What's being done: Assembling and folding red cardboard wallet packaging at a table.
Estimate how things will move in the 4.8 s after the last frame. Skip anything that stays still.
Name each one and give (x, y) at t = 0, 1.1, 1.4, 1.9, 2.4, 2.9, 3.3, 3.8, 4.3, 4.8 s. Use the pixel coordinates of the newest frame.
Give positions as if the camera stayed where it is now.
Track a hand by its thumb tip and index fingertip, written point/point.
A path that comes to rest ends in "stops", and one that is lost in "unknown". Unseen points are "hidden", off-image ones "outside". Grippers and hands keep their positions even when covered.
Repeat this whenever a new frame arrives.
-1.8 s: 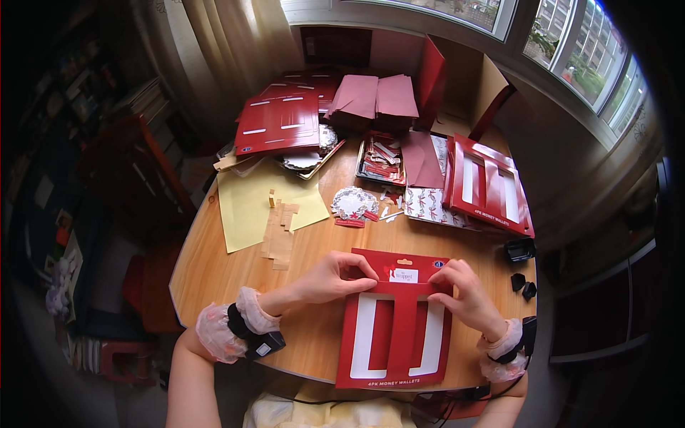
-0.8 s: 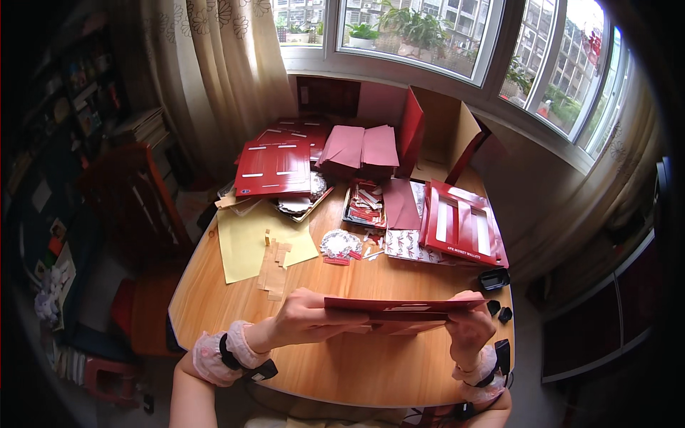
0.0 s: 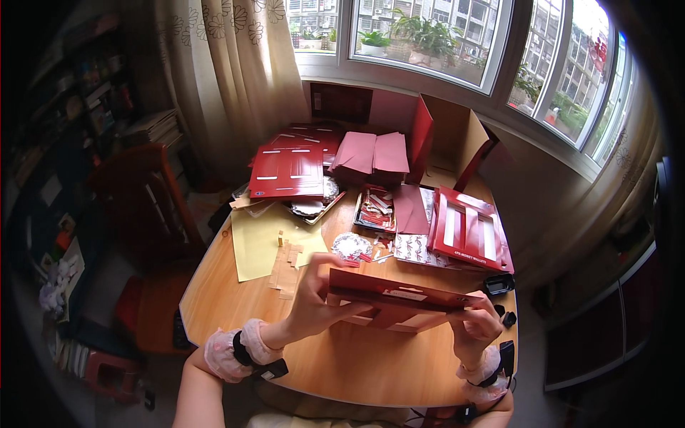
folded red cardboard wallet package: (396, 304) (396, 306) (398, 297) (394, 283) (395, 285) (392, 284) (391, 283) (383, 277) (386, 278) (388, 285)
left hand: (364, 306)/(347, 267) (363, 309)/(358, 293) (359, 296)/(332, 264) (351, 275)/(354, 265) (373, 278)/(377, 269) (346, 277)/(346, 269) (339, 273)/(338, 266) (362, 273)/(364, 261) (367, 273)/(367, 262) (371, 285)/(375, 274)
right hand: (443, 313)/(452, 310) (444, 314)/(451, 314) (448, 308)/(457, 306) (447, 282)/(450, 279) (446, 282)/(449, 277) (445, 283)/(448, 278) (445, 282)/(448, 278) (437, 270)/(439, 265) (413, 273)/(419, 267) (411, 284)/(415, 275)

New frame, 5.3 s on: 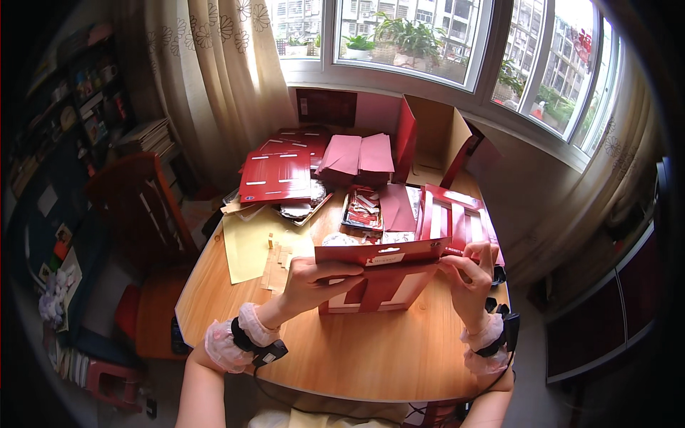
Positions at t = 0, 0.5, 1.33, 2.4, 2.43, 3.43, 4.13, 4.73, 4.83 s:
folded red cardboard wallet package: (377, 278) (378, 278) (379, 281) (457, 218) (455, 218) (450, 209) stops
left hand: (357, 279)/(360, 269) (354, 292)/(359, 280) (349, 293)/(323, 259) (311, 249)/(304, 233) (311, 250)/(304, 233) (289, 238)/(288, 226) (289, 220)/(273, 203) (261, 199)/(238, 189) (260, 198)/(240, 190)
right hand: (440, 265)/(445, 258) (423, 281)/(425, 266) (420, 282)/(423, 256) (498, 241)/(492, 241) (498, 241)/(494, 242) (450, 248)/(459, 222) (401, 310)/(400, 304) (399, 314)/(398, 311) (401, 315)/(400, 311)

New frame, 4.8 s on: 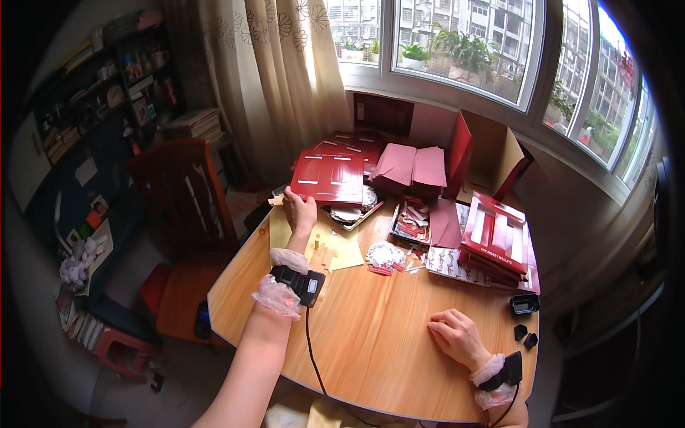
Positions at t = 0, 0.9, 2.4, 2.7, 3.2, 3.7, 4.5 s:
flat red slotted cardboard wallet blank: (327, 178) (330, 177) (418, 274) (416, 275) (394, 315) (385, 322) (396, 331)
left hand: (308, 196)/(288, 186) (315, 204)/(305, 194) (372, 321)/(371, 321) (372, 304)/(366, 296) (370, 280)/(370, 263) (365, 274)/(364, 256) (364, 316)/(369, 314)
right hand: (433, 330)/(433, 327) (434, 329)/(433, 325) (481, 299)/(457, 289) (456, 311)/(454, 290) (449, 313)/(449, 298) (445, 313)/(443, 303) (440, 307)/(443, 301)

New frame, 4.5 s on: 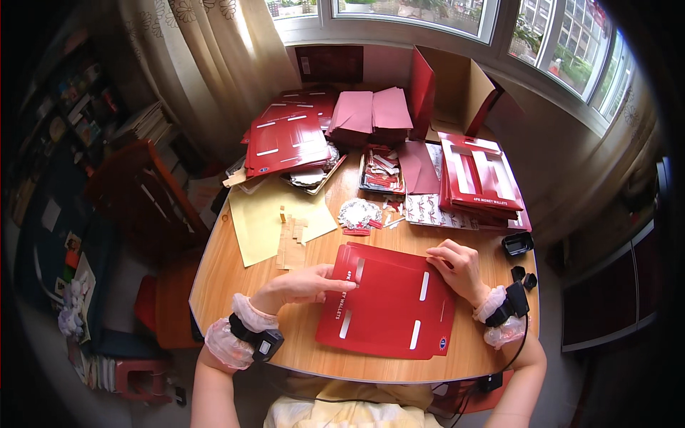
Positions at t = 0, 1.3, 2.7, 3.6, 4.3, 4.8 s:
left hand: (351, 285)/(356, 281) (365, 344)/(369, 321) (380, 311)/(381, 295) (375, 316)/(381, 307) (373, 317)/(381, 299) (365, 317)/(377, 300)
right hand: (429, 260)/(431, 254) (400, 344)/(399, 323) (413, 308)/(406, 291) (442, 323)/(420, 320) (404, 316)/(405, 294) (405, 318)/(406, 296)

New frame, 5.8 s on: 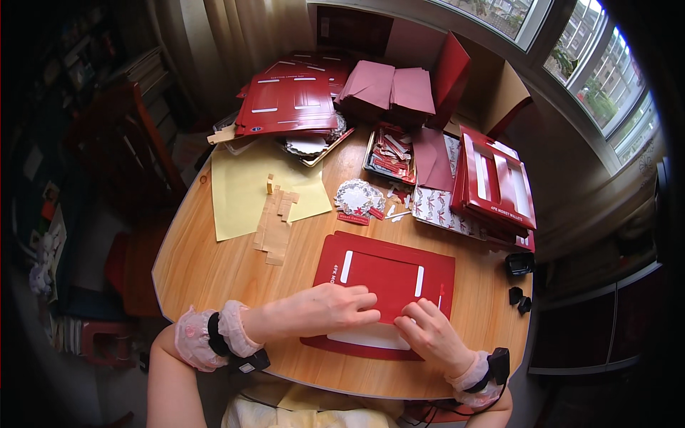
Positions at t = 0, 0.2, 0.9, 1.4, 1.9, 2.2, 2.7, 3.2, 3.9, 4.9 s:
flat red slotted cardboard wallet blank: (381, 295) (382, 295) (379, 295) (379, 294) (379, 294) (379, 294) (380, 295) (372, 311) (378, 312) (373, 289)
left hand: (355, 319)/(362, 313) (350, 327)/(376, 321) (366, 323)/(372, 298) (356, 315)/(355, 291) (352, 314)/(351, 289) (349, 315)/(350, 290) (348, 315)/(353, 291) (335, 312)/(348, 286) (349, 278)/(339, 224) (331, 273)/(345, 241)
right hand: (405, 329)/(403, 323) (402, 336)/(399, 329) (383, 344)/(381, 317) (390, 339)/(386, 316) (409, 340)/(407, 317) (409, 337)/(407, 317) (416, 303)/(419, 301) (405, 310)/(425, 269) (429, 296)/(428, 290) (441, 306)/(449, 287)

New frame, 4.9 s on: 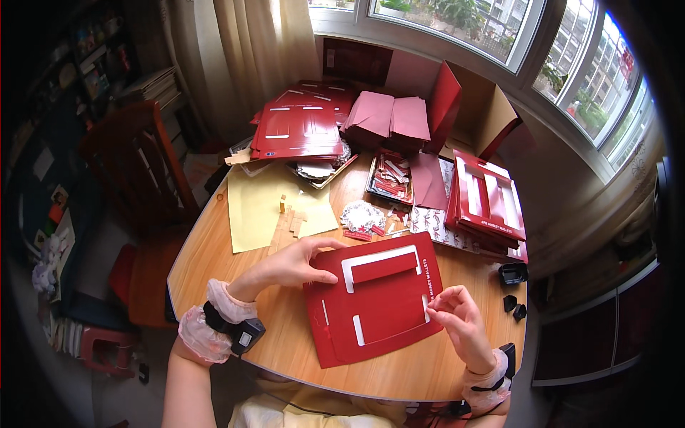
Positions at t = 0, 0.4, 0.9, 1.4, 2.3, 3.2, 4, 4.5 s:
flat red slotted cardboard wallet blank: (375, 297) (372, 303) (359, 313) (367, 317) (370, 314) stops
left hand: (337, 283)/(349, 255) (334, 283)/(348, 252) (331, 284)/(347, 253) (341, 289)/(358, 263) (363, 345)/(364, 324) (366, 325)/(365, 311) (367, 327)/(366, 305) (356, 329)/(364, 302)
right hand: (438, 311)/(444, 295) (430, 323)/(432, 304) (404, 353)/(399, 337) (394, 353)/(392, 342) (391, 348)/(391, 335) (396, 325)/(400, 310) (400, 338)/(381, 327) (426, 334)/(409, 332)

